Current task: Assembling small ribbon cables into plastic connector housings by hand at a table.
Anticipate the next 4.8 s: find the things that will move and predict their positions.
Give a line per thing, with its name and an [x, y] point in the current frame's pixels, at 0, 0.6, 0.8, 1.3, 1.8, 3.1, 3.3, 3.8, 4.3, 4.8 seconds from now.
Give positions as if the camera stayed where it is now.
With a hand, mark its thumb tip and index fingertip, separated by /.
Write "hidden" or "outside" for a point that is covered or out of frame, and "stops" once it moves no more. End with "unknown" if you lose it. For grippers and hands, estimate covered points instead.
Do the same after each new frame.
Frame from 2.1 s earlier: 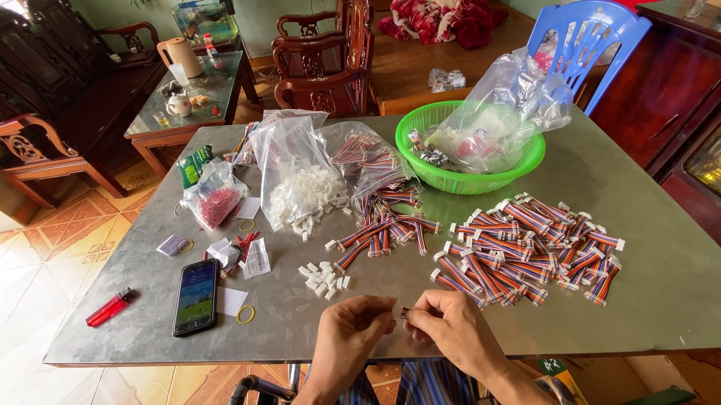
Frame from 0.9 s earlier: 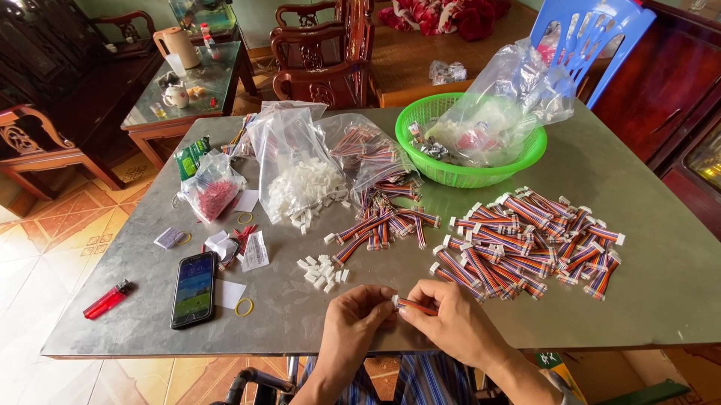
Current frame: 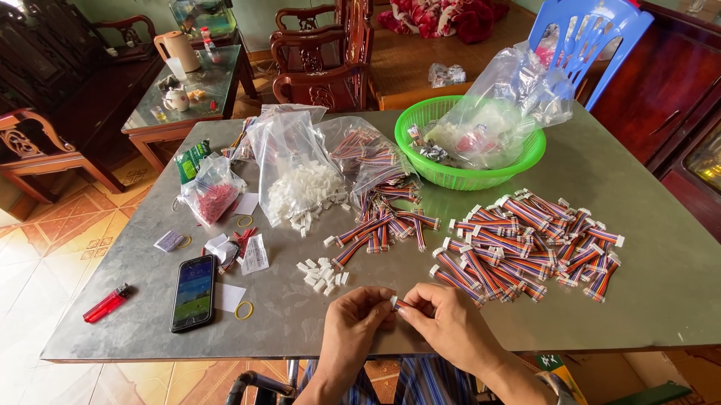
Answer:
striped ribbon cable: [410, 308] [404, 305] [402, 305] [400, 305] [402, 303] [456, 281] stops
striped ribbon cable: [350, 251] [350, 251] [350, 251] [350, 251] [350, 251] [403, 277] [408, 282] [399, 279] [408, 310] [401, 335]
left hand: [391, 303]/[395, 297] [391, 296]/[395, 310] [390, 298]/[395, 312] [390, 298]/[391, 314] [387, 293]/[388, 309] [398, 289]/[399, 293] [401, 291]/[402, 300] [398, 303]/[379, 297] [408, 329]/[386, 316] [398, 307]/[392, 311]
right hand: [402, 311]/[407, 319] [396, 304]/[396, 317] [394, 303]/[394, 319] [393, 307]/[392, 321] [395, 304]/[410, 325] [405, 300]/[405, 305] [405, 299]/[417, 320] [401, 299]/[403, 295] [400, 301]/[401, 303] [390, 318]/[398, 331]

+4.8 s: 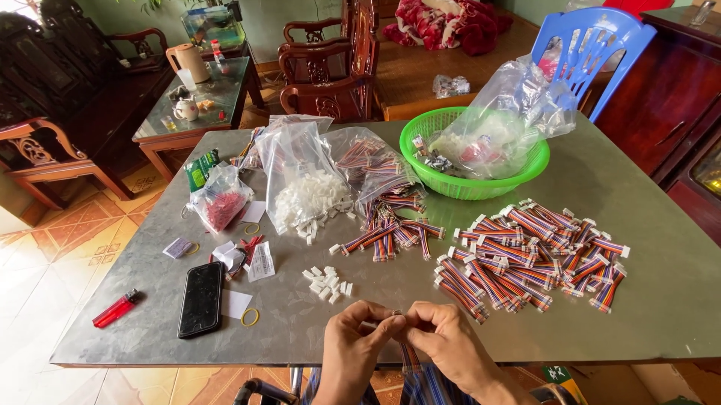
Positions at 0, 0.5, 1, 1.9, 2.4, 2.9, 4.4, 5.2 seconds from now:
striped ribbon cable: [407, 347] [409, 349] [412, 347] [421, 309] [419, 309] [415, 311] [416, 326] [415, 325]
white plastic connector housing: hidden hidden hidden hidden hidden [391, 305] [395, 321] [398, 320]
left hand: [403, 318]/[397, 322] [401, 321]/[391, 327] [403, 321]/[401, 324] [359, 296]/[353, 281] [358, 292]/[356, 290] [386, 300]/[391, 298] [391, 324]/[399, 313] [394, 322]/[403, 314]
right hand: [396, 328]/[403, 342] [398, 332]/[406, 346] [402, 335]/[415, 346] [411, 307]/[412, 320] [410, 308]/[418, 325] [406, 312]/[404, 323] [407, 325]/[414, 340] [405, 327]/[411, 341]

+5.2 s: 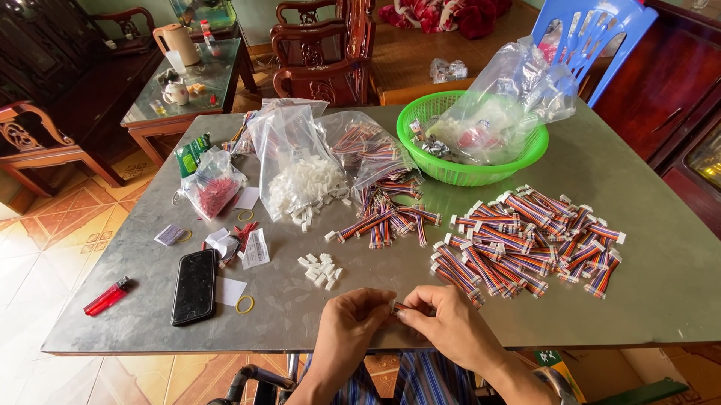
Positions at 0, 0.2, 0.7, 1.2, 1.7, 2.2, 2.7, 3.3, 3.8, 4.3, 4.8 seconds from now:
striped ribbon cable: [410, 309] [408, 307] [409, 302] [407, 302] [403, 303] [403, 301] [448, 272] stops
striped ribbon cable: [359, 226] [359, 226] [359, 226] [359, 226] [359, 226] [359, 226] [364, 224] [386, 243] [409, 290] [405, 322] [411, 332]
white plastic connector housing: [393, 305] [392, 303] [390, 296] [394, 295] [408, 283] [421, 273] [432, 264] stops
left hand: [389, 307]/[398, 298] [390, 305]/[395, 298] [387, 289]/[391, 307] [389, 291]/[394, 307] [391, 291]/[393, 305] [388, 289]/[385, 310] [343, 237]/[340, 233] [372, 265]/[371, 248] [404, 314]/[393, 284] [400, 299]/[397, 295] [407, 308]/[399, 310]
right hand: [400, 312]/[405, 325] [398, 310]/[403, 324] [396, 304]/[400, 317] [397, 301]/[399, 314] [396, 305]/[398, 314] [393, 302]/[393, 317] [437, 277]/[447, 270] [413, 279]/[418, 274] [399, 301]/[397, 298] [394, 309]/[395, 315] [399, 322]/[409, 334]

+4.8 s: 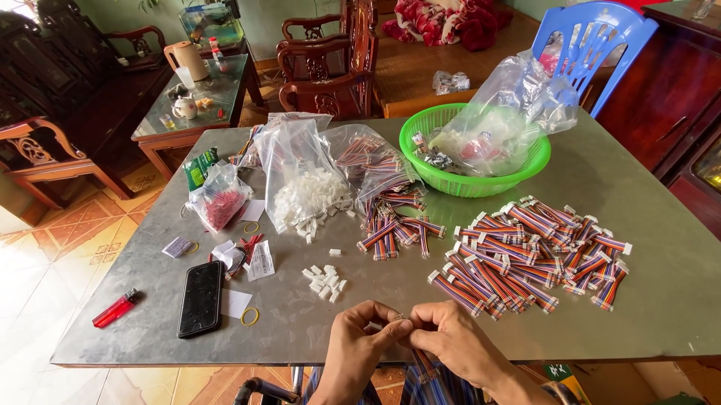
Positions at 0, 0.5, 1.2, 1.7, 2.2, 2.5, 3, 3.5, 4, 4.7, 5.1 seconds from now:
striped ribbon cable: [415, 348] [415, 345] [421, 306] [417, 310] [417, 312] [418, 315] stops
white plastic connector housing: hidden hidden hidden [383, 300] [393, 305] [396, 311] stops
left hand: [410, 323]/[403, 325] [401, 310]/[393, 321] [339, 300]/[335, 302] [378, 300]/[384, 301] [389, 303]/[395, 297] [392, 306]/[399, 303] [393, 319]/[400, 310] stops
right hand: [403, 337]/[414, 350] [402, 326]/[418, 344] [408, 308]/[406, 317] [409, 309]/[404, 317] [407, 312]/[402, 320] [407, 313]/[411, 331] [409, 322]/[413, 340] [407, 322]/[410, 337] [407, 315]/[412, 333] [405, 322]/[411, 338] [402, 323]/[406, 338]

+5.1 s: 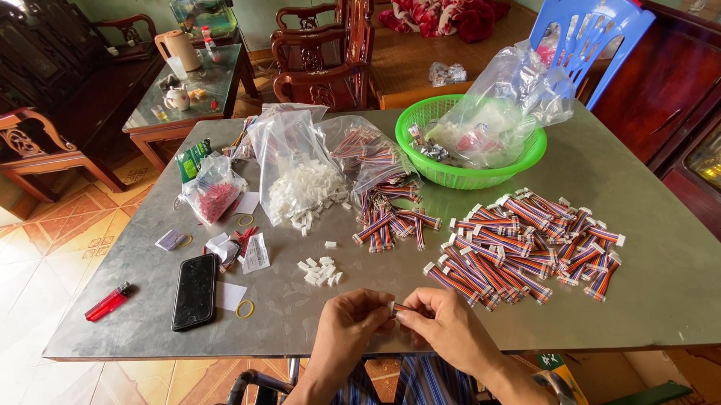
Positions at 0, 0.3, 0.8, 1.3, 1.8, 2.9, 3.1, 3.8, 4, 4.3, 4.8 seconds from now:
striped ribbon cable: [410, 311] [409, 309] [405, 307] [403, 308] [435, 288] [448, 279] stops
striped ribbon cable: [373, 228] [373, 228] [373, 228] [373, 228] [373, 228] [408, 290] [409, 304] [404, 336] [405, 336] [410, 338] [418, 296]
white plastic connector housing: [392, 307] [389, 306] [394, 302] [405, 290] [415, 280] [430, 269] stops
left hand: [388, 310]/[394, 303] [386, 307]/[392, 300] [386, 297]/[392, 313] [389, 296]/[390, 315] [377, 265]/[375, 251] [402, 313]/[395, 278] [402, 328]/[397, 288] [395, 304]/[398, 309] [400, 309]/[396, 313] [402, 312]/[393, 319] [362, 290]/[352, 276]
right hand: [397, 315]/[402, 329] [393, 312]/[398, 326] [394, 306]/[396, 319] [393, 311]/[399, 325] [416, 291]/[424, 290] [399, 305]/[397, 304] [402, 300]/[400, 298] [392, 317]/[390, 328] [395, 319]/[395, 331] [395, 324]/[405, 339] [407, 296]/[405, 308]

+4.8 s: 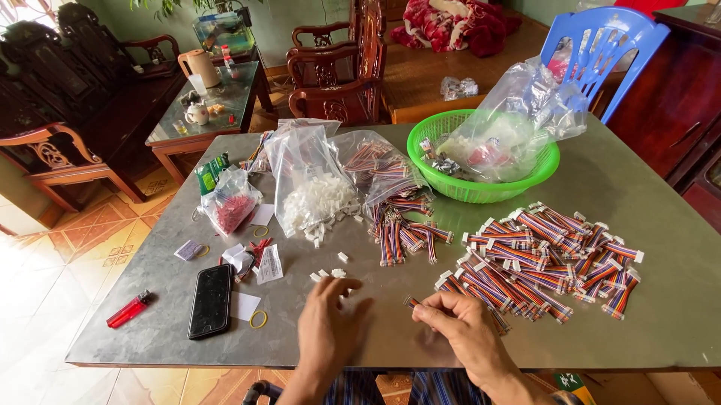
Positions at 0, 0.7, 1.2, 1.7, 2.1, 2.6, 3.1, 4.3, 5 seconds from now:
striped ribbon cable: [428, 309] [427, 310] [425, 311] [424, 316] [424, 318] [425, 323] [427, 327] [422, 322] [415, 321]
white plastic connector housing: hidden hidden [399, 306] [397, 307] [399, 310] [402, 318] [405, 323] [404, 320] [407, 316]
left hand: [373, 302]/[363, 288] [391, 315]/[397, 305] [394, 304]/[395, 302] [391, 303]/[399, 298] [394, 305]/[403, 301] [397, 315]/[406, 308] [401, 326]/[408, 311] [400, 322]/[409, 313] [403, 316]/[407, 328]
right hand: [417, 309]/[416, 321] [417, 306]/[418, 318] [416, 312]/[411, 317] [412, 316]/[408, 324] [412, 316]/[410, 327] [413, 319]/[417, 340] [418, 325]/[423, 343] [413, 325]/[418, 341] [408, 320]/[408, 333]

